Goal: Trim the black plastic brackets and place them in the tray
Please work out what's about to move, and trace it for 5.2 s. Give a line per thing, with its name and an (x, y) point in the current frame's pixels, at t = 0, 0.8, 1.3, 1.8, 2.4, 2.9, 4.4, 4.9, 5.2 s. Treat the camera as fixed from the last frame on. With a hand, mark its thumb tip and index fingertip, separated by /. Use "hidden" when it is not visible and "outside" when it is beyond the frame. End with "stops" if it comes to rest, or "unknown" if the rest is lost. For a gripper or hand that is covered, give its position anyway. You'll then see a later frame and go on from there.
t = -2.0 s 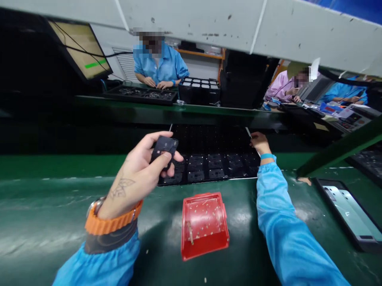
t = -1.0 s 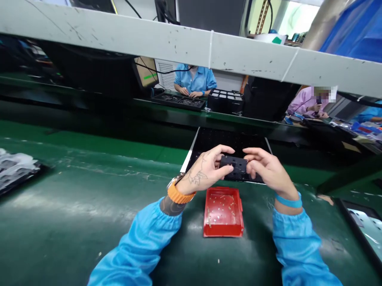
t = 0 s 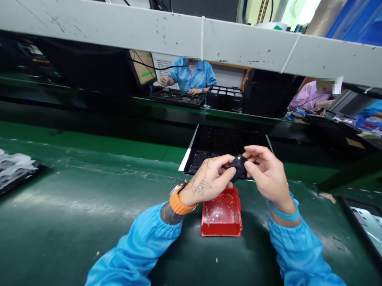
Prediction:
black plastic bracket: (238, 168) (228, 165) (226, 167) (227, 171) (226, 167) (220, 160) (233, 170) stops
left hand: (237, 169)/(239, 168) (239, 168)/(244, 159) (235, 169)/(243, 163) (235, 172)/(246, 167) (231, 165)/(237, 161) (228, 159)/(228, 155) (226, 177)/(243, 161) (228, 179)/(245, 162) (229, 178)/(244, 162)
right hand: (245, 162)/(246, 150) (244, 164)/(234, 160) (240, 167)/(232, 164) (243, 168)/(235, 167) (246, 170)/(242, 171) (237, 170)/(230, 161) (233, 181)/(217, 169) (233, 181)/(216, 175) (233, 182)/(218, 171)

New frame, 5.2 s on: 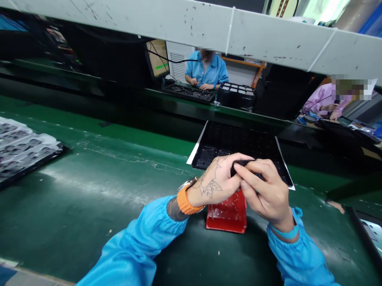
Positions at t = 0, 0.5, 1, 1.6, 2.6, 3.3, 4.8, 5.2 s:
black plastic bracket: (245, 168) (244, 169) (238, 165) (228, 153) (243, 171) (242, 173) stops
left hand: (240, 175)/(256, 161) (238, 178)/(255, 162) (240, 170)/(248, 157) (231, 158)/(241, 153) (259, 174)/(253, 175) (255, 172)/(255, 173) (254, 173)/(257, 173) (255, 173)/(253, 175)
right hand: (244, 179)/(232, 166) (243, 179)/(229, 170) (251, 182)/(252, 181) (234, 197)/(236, 200) (256, 176)/(255, 172) (255, 177)/(253, 172) (256, 179)/(256, 172) (257, 178)/(254, 176)

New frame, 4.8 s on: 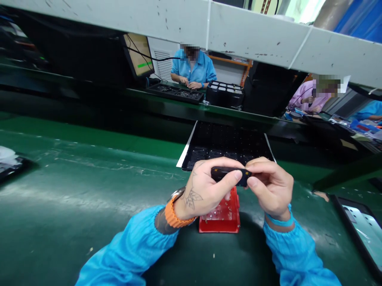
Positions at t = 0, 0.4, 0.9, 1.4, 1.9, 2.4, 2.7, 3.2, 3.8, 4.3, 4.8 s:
black plastic bracket: (231, 175) (231, 174) (238, 180) (234, 182) (231, 172) (231, 173) (234, 174) (240, 167) (241, 168) (240, 165) (239, 165)
left hand: (244, 173)/(246, 172) (244, 172)/(243, 175) (248, 182)/(253, 181) (249, 181)/(251, 183) (248, 166)/(242, 168) (246, 171)/(245, 170) (255, 170)/(245, 173) (238, 162)/(231, 158) (234, 163)/(234, 158) (235, 162)/(236, 155) (234, 167)/(240, 158)
right hand: (246, 178)/(245, 172) (246, 178)/(243, 176) (251, 182)/(250, 177) (251, 183)/(250, 182) (243, 174)/(239, 175) (247, 176)/(246, 168) (248, 176)/(245, 171) (248, 165)/(244, 160) (247, 165)/(243, 160) (246, 167)/(244, 155) (246, 160)/(243, 158)

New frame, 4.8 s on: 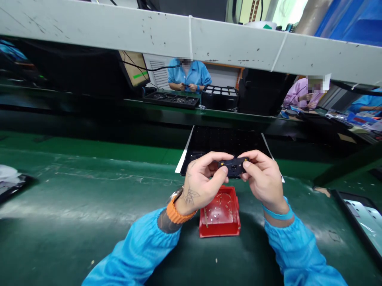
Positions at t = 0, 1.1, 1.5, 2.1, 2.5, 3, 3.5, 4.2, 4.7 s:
black plastic bracket: (233, 167) (232, 167) (234, 166) (233, 167) (234, 167) (233, 167) (236, 166) (225, 170) (227, 173)
left hand: (228, 169)/(233, 160) (226, 165)/(232, 157) (229, 163)/(233, 158) (228, 161)/(233, 157) (229, 160)/(235, 158) (229, 158)/(233, 156) (236, 165)/(234, 151) (231, 183)/(233, 166) (235, 180)/(235, 170)
right hand: (240, 161)/(237, 160) (240, 160)/(234, 156) (240, 159)/(234, 157) (241, 162)/(234, 155) (241, 160)/(235, 158) (239, 158)/(235, 159) (242, 156)/(238, 159) (234, 175)/(230, 179) (235, 180)/(238, 186)

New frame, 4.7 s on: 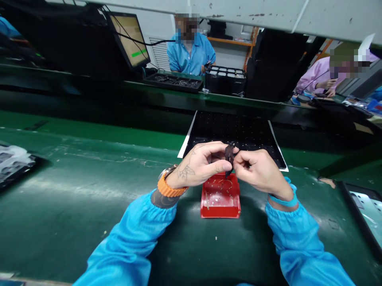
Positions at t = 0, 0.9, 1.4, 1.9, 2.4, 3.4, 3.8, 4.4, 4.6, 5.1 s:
black plastic bracket: (229, 159) (228, 158) (226, 157) (225, 159) (229, 161) (235, 172) (234, 173) (234, 167) (234, 167) (235, 171)
left hand: (237, 167)/(237, 157) (234, 166)/(237, 155) (229, 164)/(236, 154) (224, 165)/(236, 153) (235, 173)/(237, 159) (243, 178)/(241, 171) (243, 177)/(241, 169) (241, 168)/(241, 167) (236, 166)/(242, 166) (245, 175)/(241, 166)
right hand: (237, 167)/(240, 173) (236, 163)/(236, 173) (236, 167)/(238, 175) (236, 166)/(236, 176) (240, 166)/(241, 176) (242, 160)/(239, 164) (243, 160)/(239, 164) (241, 156)/(238, 158) (241, 157)/(239, 159) (242, 159)/(240, 163)

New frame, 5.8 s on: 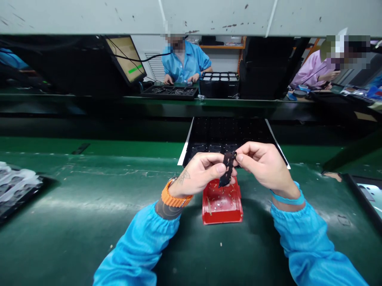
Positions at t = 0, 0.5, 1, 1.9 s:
black plastic bracket: (227, 169) (226, 161) (221, 154) (230, 155)
left hand: (230, 168)/(236, 168) (226, 160)/(235, 162) (222, 151)/(221, 151) (216, 153)/(214, 151)
right hand: (235, 157)/(236, 162) (234, 153)/(230, 154) (225, 161)/(219, 153) (237, 157)/(239, 151)

